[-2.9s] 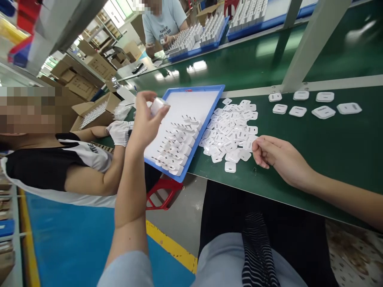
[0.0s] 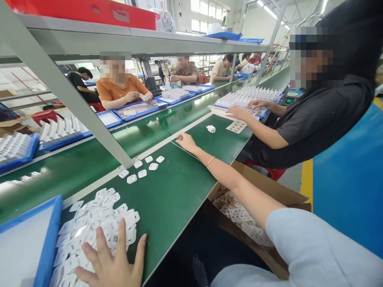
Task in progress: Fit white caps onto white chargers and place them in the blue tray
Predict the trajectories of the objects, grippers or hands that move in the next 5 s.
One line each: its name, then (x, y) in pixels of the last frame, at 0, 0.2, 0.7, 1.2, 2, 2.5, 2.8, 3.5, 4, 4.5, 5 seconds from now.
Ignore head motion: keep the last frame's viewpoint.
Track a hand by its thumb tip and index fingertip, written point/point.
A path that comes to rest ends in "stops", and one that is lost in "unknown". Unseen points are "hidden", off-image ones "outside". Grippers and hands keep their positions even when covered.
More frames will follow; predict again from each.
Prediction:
white charger: (211, 128) (209, 127) (142, 186) (117, 267) (107, 281) (107, 279) (110, 277) (114, 275) (120, 271) stops
white square cap: hidden hidden hidden hidden (121, 242) (118, 235) (124, 228) (119, 259) (120, 260) (122, 261) (125, 259)
left hand: (142, 237)/(125, 220) (143, 237)/(123, 222) (148, 243)/(121, 230) (126, 261)/(117, 258) (129, 262)/(116, 259) (122, 272)/(118, 256) (129, 266)/(118, 256) (133, 270)/(119, 255) (135, 271)/(126, 251) (137, 273)/(125, 253) (140, 272)/(127, 254)
right hand: (177, 133)/(178, 131) (203, 125)/(207, 124) (149, 191)/(159, 180) (100, 207)/(108, 200) (115, 239)/(124, 237) (123, 234)/(132, 225) (123, 231)/(133, 224) (119, 252)/(115, 249) (119, 255)/(116, 254) (121, 260)/(119, 255) (123, 260)/(122, 256)

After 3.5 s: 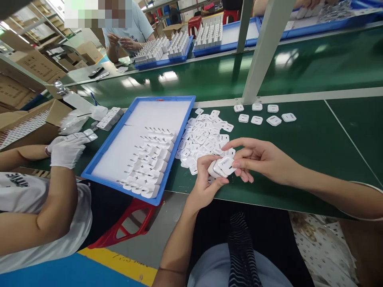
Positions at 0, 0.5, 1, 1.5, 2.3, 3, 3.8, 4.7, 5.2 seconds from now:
white charger: (215, 169) (218, 171) (218, 171) (218, 171) (218, 172) (219, 172) (215, 172) (176, 139) hidden
white square cap: (226, 166) (227, 168) (228, 169) (229, 170) (228, 172) (228, 169) (220, 174) hidden hidden
left hand: (226, 179)/(217, 159) (226, 181)/(221, 161) (227, 184)/(222, 162) (228, 185)/(223, 164) (228, 185)/(223, 165) (230, 185)/(221, 163) (231, 187)/(222, 167) (174, 141)/(174, 126) (185, 124)/(177, 128)
right hand: (230, 162)/(223, 155) (230, 164)/(225, 160) (231, 169)/(225, 163) (230, 170)/(225, 164) (229, 172)/(226, 165) (228, 171)/(235, 161) (224, 173)/(236, 168) (230, 163)/(229, 176) (230, 162)/(230, 176)

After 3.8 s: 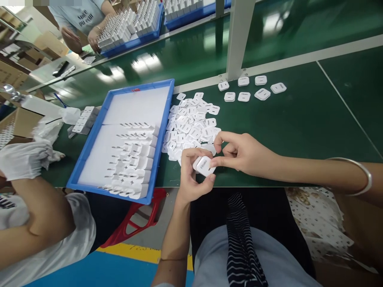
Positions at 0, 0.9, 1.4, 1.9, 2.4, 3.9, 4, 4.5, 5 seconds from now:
white charger: (199, 165) (143, 136) hidden hidden hidden hidden hidden hidden hidden
white charger: hidden hidden hidden hidden hidden (204, 173) (207, 172) (212, 168) (211, 170)
white square cap: hidden hidden hidden hidden hidden (210, 145) (215, 140) (230, 155) (217, 171)
left hand: (218, 177)/(206, 158) (138, 140)/(139, 121) (164, 115)/(158, 121) (129, 146)/(131, 105) (189, 173)/(196, 161) (222, 173)/(213, 160) (224, 170)/(217, 160) (225, 164)/(219, 160) (227, 167)/(223, 161)
right hand: (209, 164)/(222, 156) (215, 152)/(217, 165) (216, 151)/(218, 165) (222, 145)/(219, 162) outside (204, 155)/(209, 150) (212, 146)/(212, 146) (227, 152)/(229, 149) (217, 169)/(219, 164)

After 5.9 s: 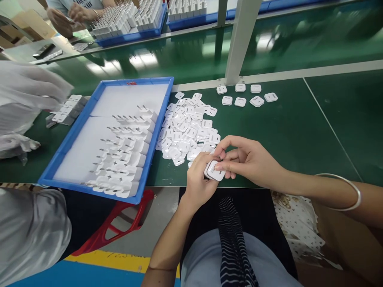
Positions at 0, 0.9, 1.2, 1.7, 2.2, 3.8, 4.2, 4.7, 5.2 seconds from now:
white charger: (209, 171) (209, 171) (208, 172) (201, 175) (191, 168) hidden hidden hidden hidden
white square cap: (216, 171) (212, 168) (211, 170) (203, 173) (194, 164) hidden hidden hidden hidden
left hand: (222, 167)/(223, 161) (222, 176)/(221, 161) (219, 181)/(220, 166) (217, 175)/(213, 170) (203, 173)/(206, 160) unknown
right hand: (215, 168)/(219, 159) (216, 160)/(220, 163) (235, 135)/(233, 146) (229, 140)/(226, 148) (234, 125)/(230, 137) (219, 136)/(218, 138) (213, 139)/(213, 137) (213, 139)/(211, 135) (218, 120)/(216, 111)

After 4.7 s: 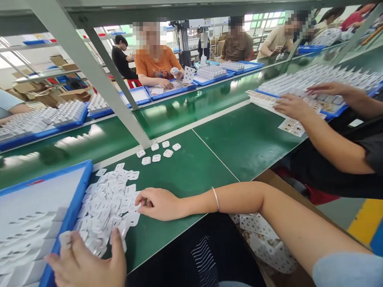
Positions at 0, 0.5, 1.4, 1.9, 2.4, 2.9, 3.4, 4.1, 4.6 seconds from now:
white charger: hidden (254, 121) (251, 118) (187, 139) (90, 270) (107, 265) (99, 259) (107, 253) (110, 251)
white square cap: hidden hidden hidden hidden hidden (138, 215) (141, 215) (136, 233) (139, 232)
right hand: (136, 214)/(133, 211) (136, 194)/(136, 185) (244, 120)/(250, 117) (196, 133)/(195, 130) (139, 241)/(128, 248) (137, 217)/(140, 213) (139, 215)/(145, 209) (136, 230)/(142, 226) (137, 232)/(144, 225)

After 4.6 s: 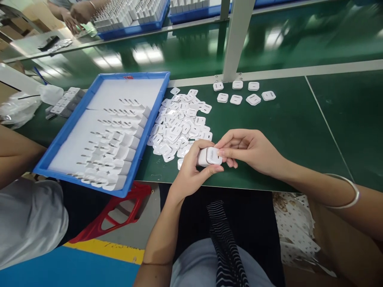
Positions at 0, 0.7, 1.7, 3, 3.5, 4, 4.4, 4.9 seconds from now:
left hand: (223, 169)/(216, 152) (224, 173)/(218, 154) (223, 174)/(219, 157) (112, 99)/(113, 98) (132, 109)/(131, 110) (125, 107)/(122, 110) (84, 75)/(83, 86) (84, 143)/(87, 137)
right hand: (215, 154)/(218, 152) (218, 160)/(235, 143) (214, 157)/(235, 149) (218, 142)/(226, 146) (214, 147)/(224, 148) (213, 149)/(222, 149) (213, 147)/(223, 149) (214, 145)/(223, 152)

